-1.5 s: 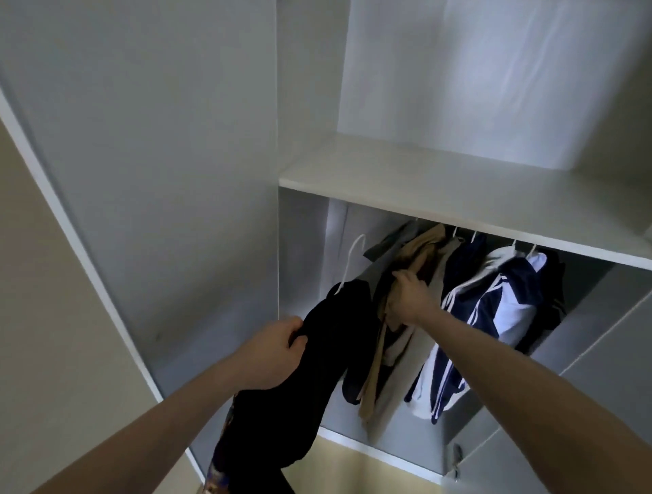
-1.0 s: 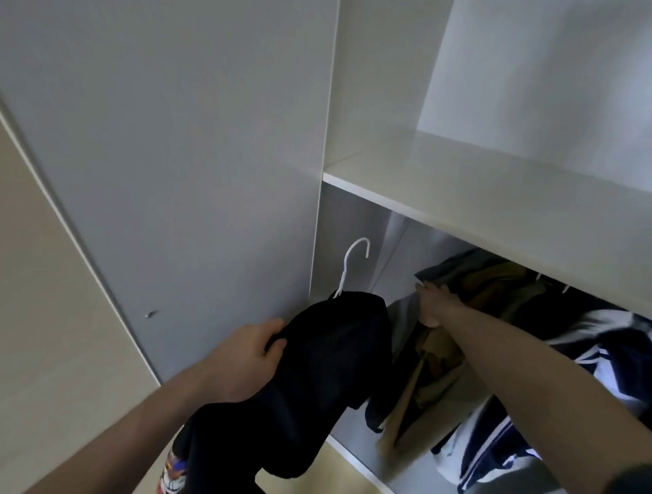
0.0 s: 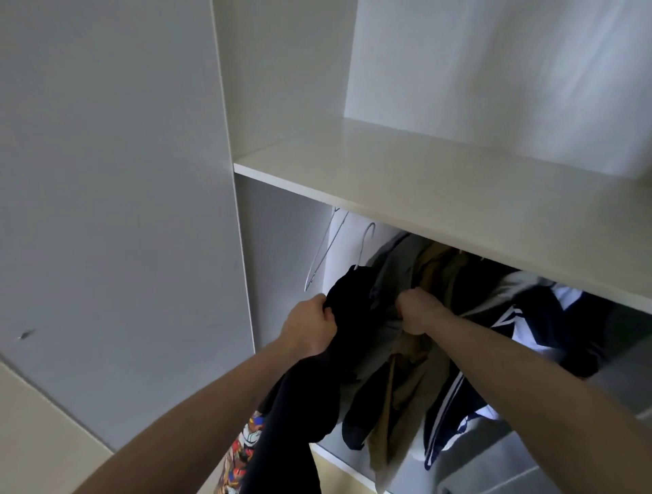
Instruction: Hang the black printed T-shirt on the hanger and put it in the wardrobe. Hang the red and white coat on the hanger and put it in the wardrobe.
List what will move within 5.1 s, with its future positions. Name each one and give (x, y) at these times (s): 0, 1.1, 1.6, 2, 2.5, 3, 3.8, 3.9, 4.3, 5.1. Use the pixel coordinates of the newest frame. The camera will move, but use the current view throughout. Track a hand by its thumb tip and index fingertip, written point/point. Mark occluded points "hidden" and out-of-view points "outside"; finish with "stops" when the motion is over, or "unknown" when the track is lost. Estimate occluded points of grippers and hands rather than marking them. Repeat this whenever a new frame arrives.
black printed T-shirt: (311, 387) (344, 322) (346, 318) (332, 305) (332, 305) (332, 305) (332, 305) (332, 305) (332, 305) hidden
white wire hanger: (359, 260) hidden hidden hidden hidden hidden hidden hidden (378, 226) hidden
white wire hanger: (325, 247) (325, 247) (325, 247) (325, 247) (332, 235) (330, 234) (313, 239) (305, 251) (281, 375) hidden
gray garment: (387, 316) (388, 306) (384, 306) (374, 305) (362, 295) (362, 295) (362, 295) (362, 295) (362, 295) hidden
tan jacket: (410, 346) (402, 338) (397, 341) (392, 331) (389, 317) stops
left hand: (325, 307)/(321, 317) (378, 261)/(378, 262) (378, 271)/(373, 277) (320, 265)/(310, 249) (321, 267)/(325, 259) (316, 260)/(320, 263) (305, 299)/(311, 294) (299, 315)/(303, 313) (272, 467)/(269, 471) unknown
right hand: (401, 320)/(409, 319) (401, 314)/(390, 312) (397, 315)/(385, 311) (388, 314)/(378, 308) (395, 324)/(386, 321) (386, 364)/(377, 357) (338, 408)/(332, 395) (323, 420)/(320, 405) outside unknown

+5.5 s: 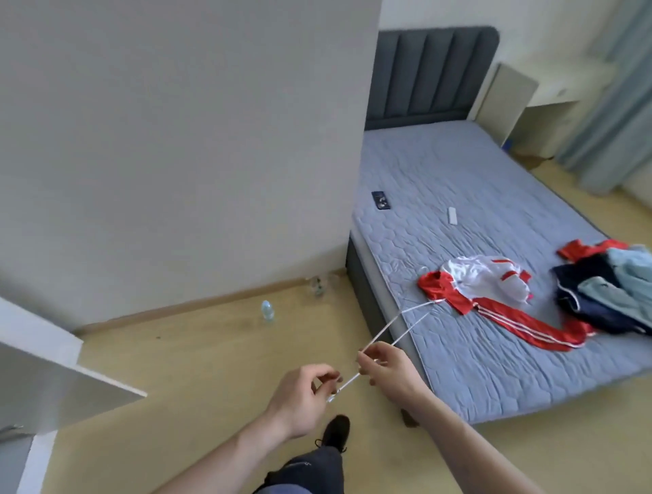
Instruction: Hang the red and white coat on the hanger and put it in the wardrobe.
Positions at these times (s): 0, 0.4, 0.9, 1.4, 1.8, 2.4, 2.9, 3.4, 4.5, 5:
white wire hanger: (387, 338) (451, 284) (523, 274) (528, 268) (505, 285) (534, 257) (567, 207) (587, 192) (616, 165) (614, 180)
red and white coat: (489, 290) (489, 290) (489, 290) (489, 290) (483, 290) (503, 270) (518, 283) (526, 292) (543, 266) (533, 266)
left hand: (335, 380)/(341, 381) (402, 320)/(395, 326) (430, 295)/(431, 296) (459, 286)/(456, 284) (454, 309)/(454, 307) (490, 260)/(490, 251) (585, 230)/(586, 228) (557, 286)/(534, 279) (587, 196)/(576, 221) (571, 169)/(576, 191)
right hand: (358, 354)/(359, 360) (441, 307)/(438, 314) (521, 298)/(516, 300) (535, 292)/(529, 291) (513, 310)/(509, 307) (544, 290)/(540, 286) (564, 247)/(564, 240) (598, 237)/(593, 228) (611, 204)/(605, 201) (607, 221)/(613, 218)

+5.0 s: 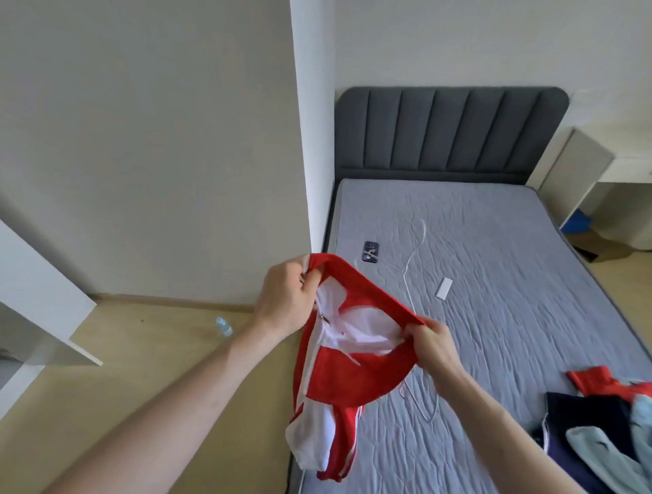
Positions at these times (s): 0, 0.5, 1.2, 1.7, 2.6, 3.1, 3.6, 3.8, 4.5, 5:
white wire hanger: (407, 290) (432, 251) (348, 247) (361, 231) (363, 228) (343, 240) (336, 238) (353, 233) (332, 253) (400, 261)
red and white coat: (346, 367) (357, 338) (355, 380) (370, 358) (360, 357) (361, 361) (353, 357) (349, 366) (353, 391) (327, 350)
left hand: (318, 262)/(308, 288) (314, 263)/(312, 293) (351, 322)/(335, 330) (358, 320)/(355, 326) (327, 311)/(332, 309) (328, 322)/(331, 331) (324, 319)/(328, 332) (327, 322)/(327, 341) (360, 324)/(356, 320) (312, 256)/(304, 267)
right hand: (409, 340)/(403, 337) (417, 284)/(415, 271) (362, 289)/(359, 299) (366, 277)/(357, 281) (377, 271)/(365, 277) (364, 281)/(353, 288) (368, 275)/(356, 281) (362, 289)/(352, 288) (360, 299)/(348, 304) (418, 270)/(413, 283)

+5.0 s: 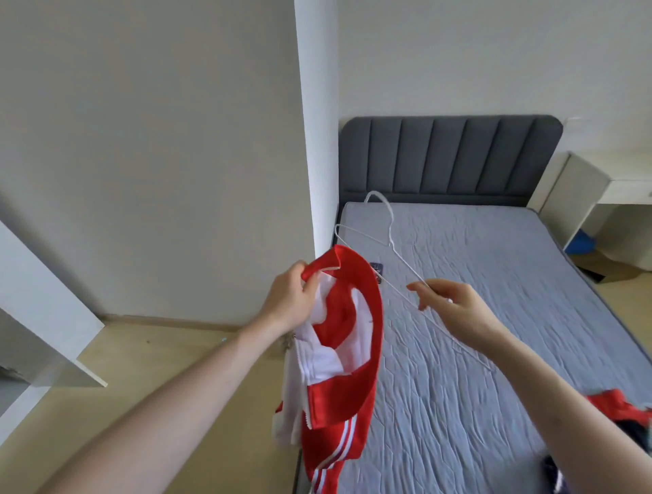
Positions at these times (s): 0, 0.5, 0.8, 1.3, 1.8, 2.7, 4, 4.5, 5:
white wire hanger: (399, 277) (402, 270) (395, 276) (366, 284) (383, 294) (374, 216) (324, 233) (315, 237) (318, 219)
red and white coat: (331, 362) (285, 339) (283, 323) (328, 324) (333, 332) (322, 301) (321, 317) (317, 331) (323, 307)
left hand: (317, 273)/(310, 283) (272, 253)/(269, 267) (265, 242)/(263, 260) (323, 222)/(332, 229) (348, 255)/(346, 254) (317, 189)/(288, 209) (276, 232)/(238, 247) (264, 240)/(227, 256) (280, 240)/(253, 258)
right hand: (416, 285)/(412, 297) (452, 276)/(433, 284) (445, 280)/(428, 290) (412, 287)/(405, 308) (417, 294)/(415, 317) (375, 321)/(368, 331) (444, 269)/(454, 271) (443, 266)/(454, 267) (387, 206)/(364, 199)

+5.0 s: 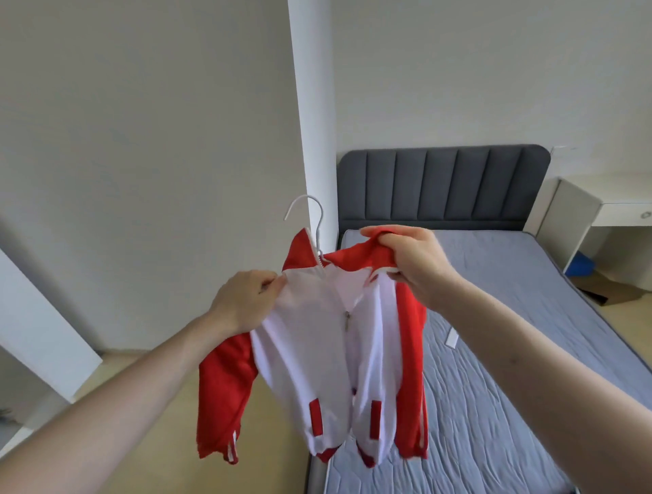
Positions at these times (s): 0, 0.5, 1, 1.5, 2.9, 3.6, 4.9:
white wire hanger: (320, 255) (296, 246) (173, 258) outside outside outside hidden
red and white coat: (326, 341) (314, 335) (225, 342) (90, 357) outside outside outside
left hand: (283, 275)/(257, 294) (265, 277)/(240, 294) (153, 277)/(122, 296) outside outside outside outside
right hand: (385, 242)/(363, 236) (327, 345)/(304, 308) (266, 268)/(271, 241) (109, 293)/(121, 303) outside outside outside

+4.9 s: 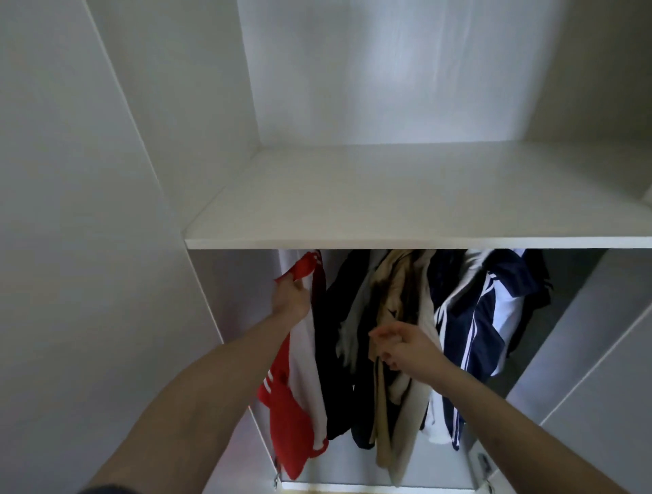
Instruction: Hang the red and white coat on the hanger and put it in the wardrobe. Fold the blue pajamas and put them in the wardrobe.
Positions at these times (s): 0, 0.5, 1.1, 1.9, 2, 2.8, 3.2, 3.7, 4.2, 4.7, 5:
red and white coat: (295, 372) (294, 350) (302, 353) (306, 337) (306, 337) (306, 337) (306, 337) hidden hidden hidden hidden
left hand: (295, 283)/(300, 276) (303, 263)/(305, 258) (314, 263)/(316, 272) (317, 347)/(319, 334) (319, 375)/(322, 356) outside outside unknown
right hand: (377, 341)/(371, 339) (387, 331)/(377, 327) (380, 338)/(373, 336) (427, 394)/(419, 387) (436, 407)/(426, 398) outside unknown

